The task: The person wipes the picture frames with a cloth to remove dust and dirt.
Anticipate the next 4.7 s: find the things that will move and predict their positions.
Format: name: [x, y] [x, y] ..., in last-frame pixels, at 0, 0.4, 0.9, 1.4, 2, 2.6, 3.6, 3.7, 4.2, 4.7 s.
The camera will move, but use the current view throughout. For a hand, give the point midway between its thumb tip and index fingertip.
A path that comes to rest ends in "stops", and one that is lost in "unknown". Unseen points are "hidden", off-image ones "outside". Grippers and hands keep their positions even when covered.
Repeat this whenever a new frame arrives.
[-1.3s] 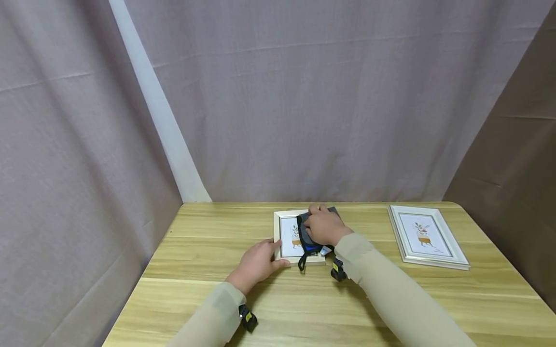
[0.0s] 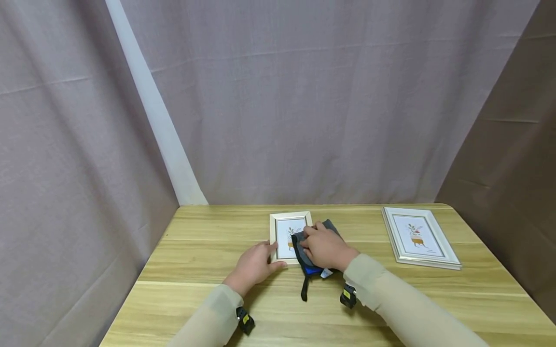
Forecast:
dark gray cleaning cloth: [318, 247] [319, 250] [320, 253] [315, 251] [311, 243] [307, 235] [303, 234] [302, 234] [302, 236] [304, 241]
right hand: [311, 246] [311, 248] [311, 252] [307, 248] [304, 240] [299, 232] [294, 231] [294, 231] [295, 236] [294, 243]

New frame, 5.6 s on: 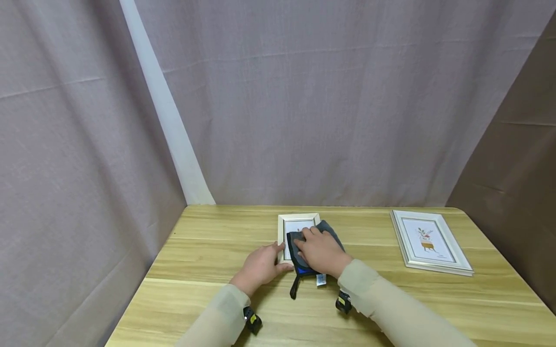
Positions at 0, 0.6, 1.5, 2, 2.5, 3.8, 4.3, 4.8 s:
dark gray cleaning cloth: [314, 249] [315, 250] [318, 250] [320, 256] [323, 277] [323, 304] stops
right hand: [305, 246] [317, 239] [349, 259] [351, 270] [357, 291] [337, 243] [324, 239] [325, 241]

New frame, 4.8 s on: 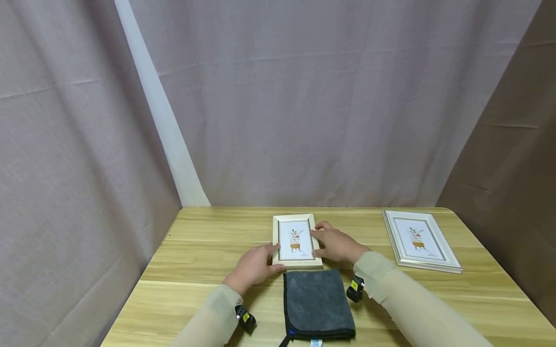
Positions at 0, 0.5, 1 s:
left hand: [293, 253] [303, 260] [322, 279]

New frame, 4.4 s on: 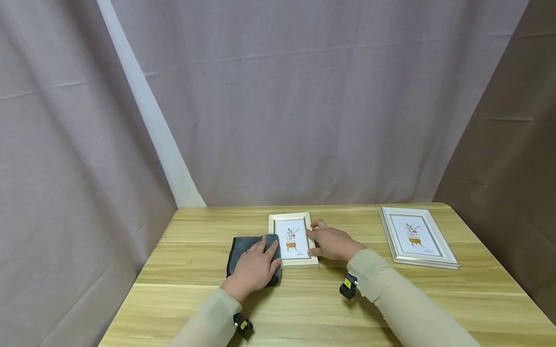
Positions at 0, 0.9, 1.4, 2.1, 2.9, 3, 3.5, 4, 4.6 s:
dark gray cleaning cloth: [255, 260] [256, 246] [256, 239] [256, 238] [256, 247] [255, 250] [253, 264] [251, 277] [252, 278]
left hand: [289, 250] [288, 236] [288, 229] [288, 228] [288, 239] [287, 241] [287, 254] [287, 266] [285, 264]

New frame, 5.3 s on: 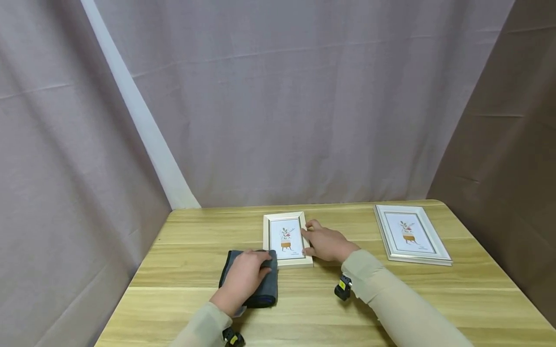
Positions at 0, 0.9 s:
dark gray cleaning cloth: [249, 279] [274, 276]
left hand: [282, 263] [305, 263]

